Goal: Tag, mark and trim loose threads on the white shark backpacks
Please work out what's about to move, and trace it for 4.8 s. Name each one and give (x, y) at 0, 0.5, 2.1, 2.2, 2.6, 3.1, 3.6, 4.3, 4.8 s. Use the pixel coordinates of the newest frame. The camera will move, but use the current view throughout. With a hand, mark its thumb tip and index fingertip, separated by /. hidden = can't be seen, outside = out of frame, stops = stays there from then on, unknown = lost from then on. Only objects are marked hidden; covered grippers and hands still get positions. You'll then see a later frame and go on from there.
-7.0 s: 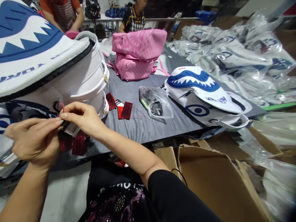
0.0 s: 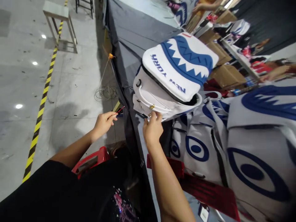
red and black hang tag bundle: (119, 112) hidden (142, 123) (142, 123) (133, 126) (138, 122) (138, 127) stops
left hand: (115, 116)/(117, 115) (135, 93)/(138, 94) (137, 119)/(142, 120) (138, 119)/(143, 121) (132, 126)/(137, 120) (137, 125)/(137, 127) (138, 125)/(138, 127) (137, 125)/(138, 125) (136, 125)/(138, 127)
right hand: (146, 119)/(150, 113) (148, 117)/(148, 115) (146, 123)/(143, 123) (147, 124)/(143, 124) (142, 127)/(142, 126) (141, 123)/(141, 124) stops

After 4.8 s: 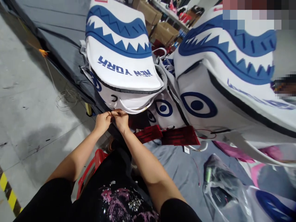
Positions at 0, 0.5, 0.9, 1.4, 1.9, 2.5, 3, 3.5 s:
left hand: (110, 116)/(113, 117) (104, 115)/(104, 112) (109, 115)/(112, 115) (111, 114)/(113, 115) (113, 115)/(116, 115) (113, 116)/(114, 116) (113, 116)/(115, 118) (113, 116)/(114, 115)

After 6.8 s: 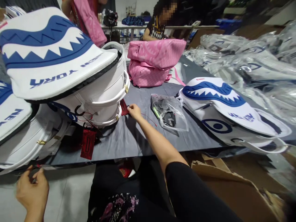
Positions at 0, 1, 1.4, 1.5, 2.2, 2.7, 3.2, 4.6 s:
red and black hang tag bundle: (124, 107) (143, 120) (147, 121) (118, 139) outside (16, 199) (11, 204) outside
right hand: (125, 113)/(126, 113) (132, 112)/(130, 112) (131, 124)/(126, 123) (126, 137)/(120, 138) (6, 192)/(4, 176) (3, 179)/(6, 169) (8, 175)/(9, 166) outside

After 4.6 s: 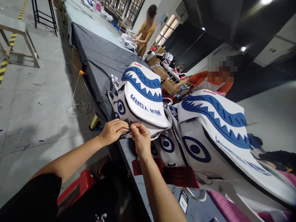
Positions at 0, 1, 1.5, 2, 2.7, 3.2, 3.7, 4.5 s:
left hand: (127, 129)/(128, 129) (129, 128)/(130, 131) (129, 130)/(129, 133) (129, 129)/(129, 132) (131, 129)/(131, 132) (127, 128)/(128, 131) (132, 128)/(129, 130) (133, 131)/(133, 133)

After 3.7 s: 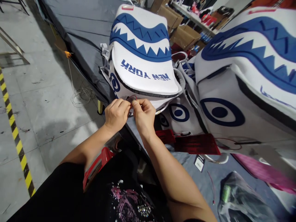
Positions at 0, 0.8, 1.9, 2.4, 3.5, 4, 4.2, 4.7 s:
red and black hang tag bundle: (130, 110) (129, 114) (129, 110) (127, 109) (124, 108) (120, 107) (120, 112) (123, 111)
left hand: (130, 104)/(128, 108) (132, 107)/(132, 110) (130, 109)/(129, 111) (127, 108)/(128, 110) (127, 110)/(127, 114) (124, 107)/(126, 111) (125, 106)/(126, 107) (125, 102)/(124, 108)
right hand: (133, 100)/(134, 106) (133, 100)/(135, 104) (131, 104)/(132, 107) (130, 104)/(130, 108) (128, 105)/(130, 109) (130, 106)/(128, 100) (129, 104)/(125, 105) (131, 105)/(127, 107)

